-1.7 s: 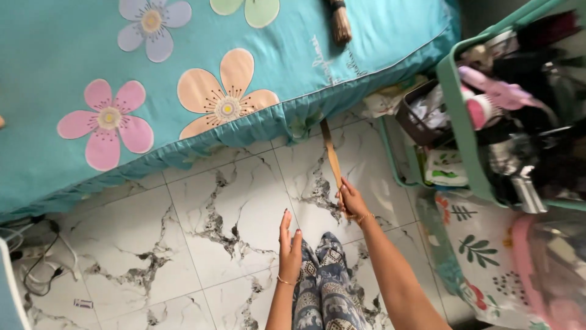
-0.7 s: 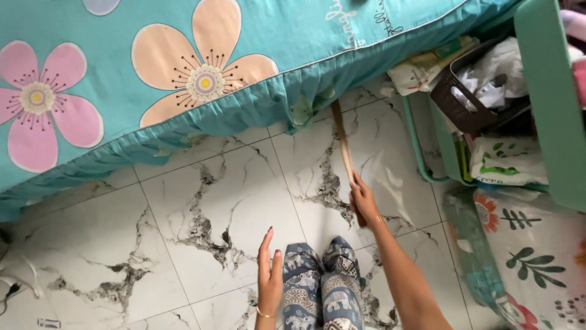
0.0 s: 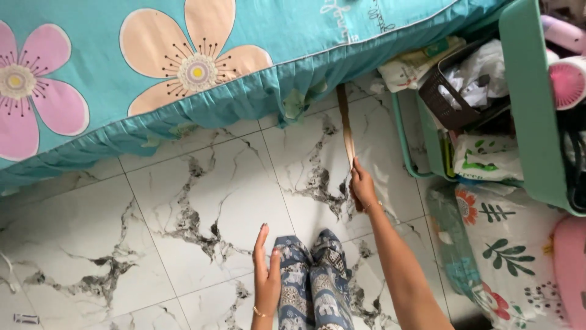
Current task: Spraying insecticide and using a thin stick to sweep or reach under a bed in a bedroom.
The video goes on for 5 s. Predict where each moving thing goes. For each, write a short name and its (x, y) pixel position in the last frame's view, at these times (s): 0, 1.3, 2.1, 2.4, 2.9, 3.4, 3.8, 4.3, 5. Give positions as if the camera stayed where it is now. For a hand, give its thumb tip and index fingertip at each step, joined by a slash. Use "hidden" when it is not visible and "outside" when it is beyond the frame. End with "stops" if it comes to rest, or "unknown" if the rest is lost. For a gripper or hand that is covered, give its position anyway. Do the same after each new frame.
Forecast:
flat wooden stick: (350, 147) (306, 153) (320, 180) (371, 229) (428, 306) (366, 211) (315, 164) (316, 143) (314, 162)
left hand: (276, 250)/(265, 227) (258, 282)/(254, 264) (221, 317)/(215, 293) outside outside outside (88, 310)/(77, 281) (147, 239)/(144, 211) (158, 223)/(155, 198)
right hand: (352, 168)/(347, 159) (308, 170)/(307, 150) (326, 234)/(335, 207) (371, 288)/(382, 260) outside (372, 258)/(372, 243) (312, 195)/(319, 173) (318, 169)/(319, 156) (315, 204)/(318, 185)

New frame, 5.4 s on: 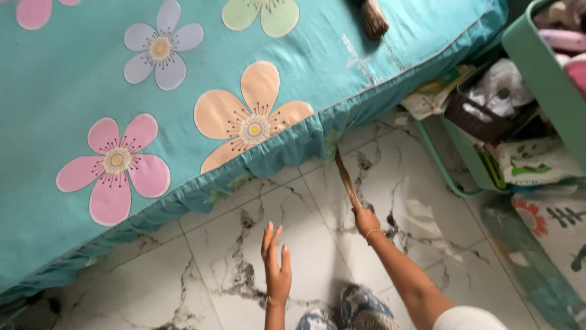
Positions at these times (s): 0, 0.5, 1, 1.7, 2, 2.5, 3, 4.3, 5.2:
flat wooden stick: (351, 190) (348, 188) (341, 187) (344, 179) (345, 183) (354, 183) (387, 175) (354, 204) (317, 199)
left hand: (285, 248)/(281, 230) (282, 266)/(278, 249) (283, 270)/(279, 253) (277, 278)/(274, 262) (280, 281)/(277, 265) (284, 296)/(281, 280) (286, 302)/(283, 285) (291, 295)/(291, 279) (232, 282)/(234, 268)
right hand: (355, 210)/(349, 191) (353, 211)/(349, 192) (346, 214)/(344, 199) (351, 208)/(348, 190) (349, 205)/(344, 185) (359, 211)/(356, 194) (388, 202)/(384, 190) (367, 236)/(362, 224) (322, 222)/(318, 207)

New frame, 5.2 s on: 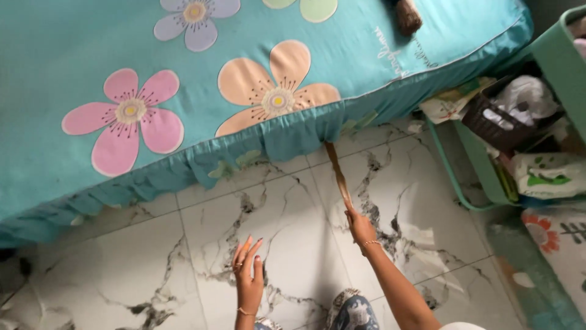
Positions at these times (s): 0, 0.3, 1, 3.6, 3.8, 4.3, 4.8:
flat wooden stick: (344, 192) (322, 188) (306, 195) (341, 189) (343, 187) (339, 191) (336, 187)
left hand: (260, 258)/(262, 244) (257, 262)/(260, 248) (244, 273)/(248, 259) unknown
right hand: (347, 215)/(344, 200) (325, 210)/(324, 209) (310, 219)/(307, 205) (336, 207)/(339, 200) (337, 214)/(339, 201) (336, 209)/(337, 198) (335, 205)/(336, 200)

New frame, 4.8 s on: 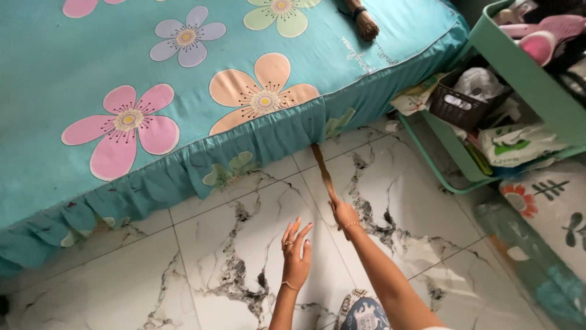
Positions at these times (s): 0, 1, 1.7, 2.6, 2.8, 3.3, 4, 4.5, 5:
flat wooden stick: (330, 187) (337, 186) (261, 241) (237, 241) (222, 235) (216, 234) (211, 238) (215, 239) (227, 231)
left hand: (307, 245)/(313, 227) (303, 253)/(309, 237) (232, 289)/(234, 273) (159, 329)/(162, 311) (153, 325)/(156, 306) (159, 324)/(161, 305) (168, 321)/(171, 303) (172, 318)/(176, 301) (171, 316)/(177, 298)
right hand: (331, 204)/(332, 200) (338, 201)/(337, 192) (271, 267)/(280, 242) (242, 267)/(239, 247) (229, 268)/(225, 255) (221, 260)/(223, 263) (218, 264)/(213, 244) (225, 259)/(221, 241) (232, 250)/(228, 231)

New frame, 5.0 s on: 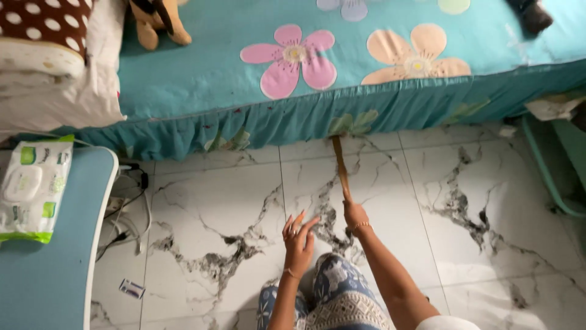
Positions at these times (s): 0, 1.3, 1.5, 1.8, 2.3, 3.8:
flat wooden stick: (344, 183) (324, 196) (308, 179) (295, 187) (274, 190) (228, 198)
left hand: (310, 230)/(317, 217) (303, 229)/(309, 217) (296, 232)/(304, 221) (285, 237)/(292, 226) (252, 244)/(257, 232) (216, 256)/(218, 242)
right hand: (345, 200)/(344, 183) (335, 214)/(332, 214) (312, 202)/(310, 193) (299, 208)/(296, 195) (277, 213)/(275, 199) (232, 220)/(229, 204)

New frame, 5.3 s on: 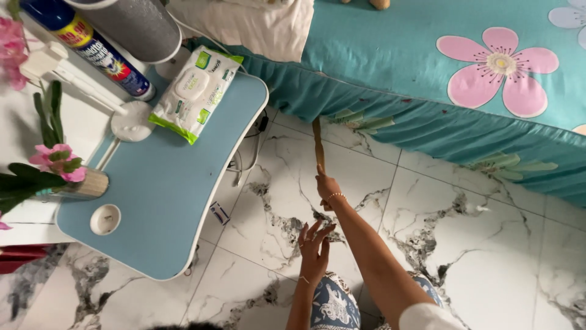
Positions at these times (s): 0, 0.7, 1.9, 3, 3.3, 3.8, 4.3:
flat wooden stick: (320, 159) (317, 163) (310, 161) (310, 163) (310, 149) (299, 151) (300, 166)
left hand: (326, 236)/(334, 225) (319, 239)/(326, 228) (315, 238)/(322, 227) (310, 246)/(315, 234) (310, 252)/(315, 240) (308, 250)/(308, 235) (308, 253)/(312, 240)
right hand: (318, 176)/(318, 162) (315, 178)/(316, 164) (311, 186)/(311, 171) (317, 187)/(315, 173) (314, 169)/(312, 157) (301, 174)/(299, 163) (306, 189)/(305, 177)

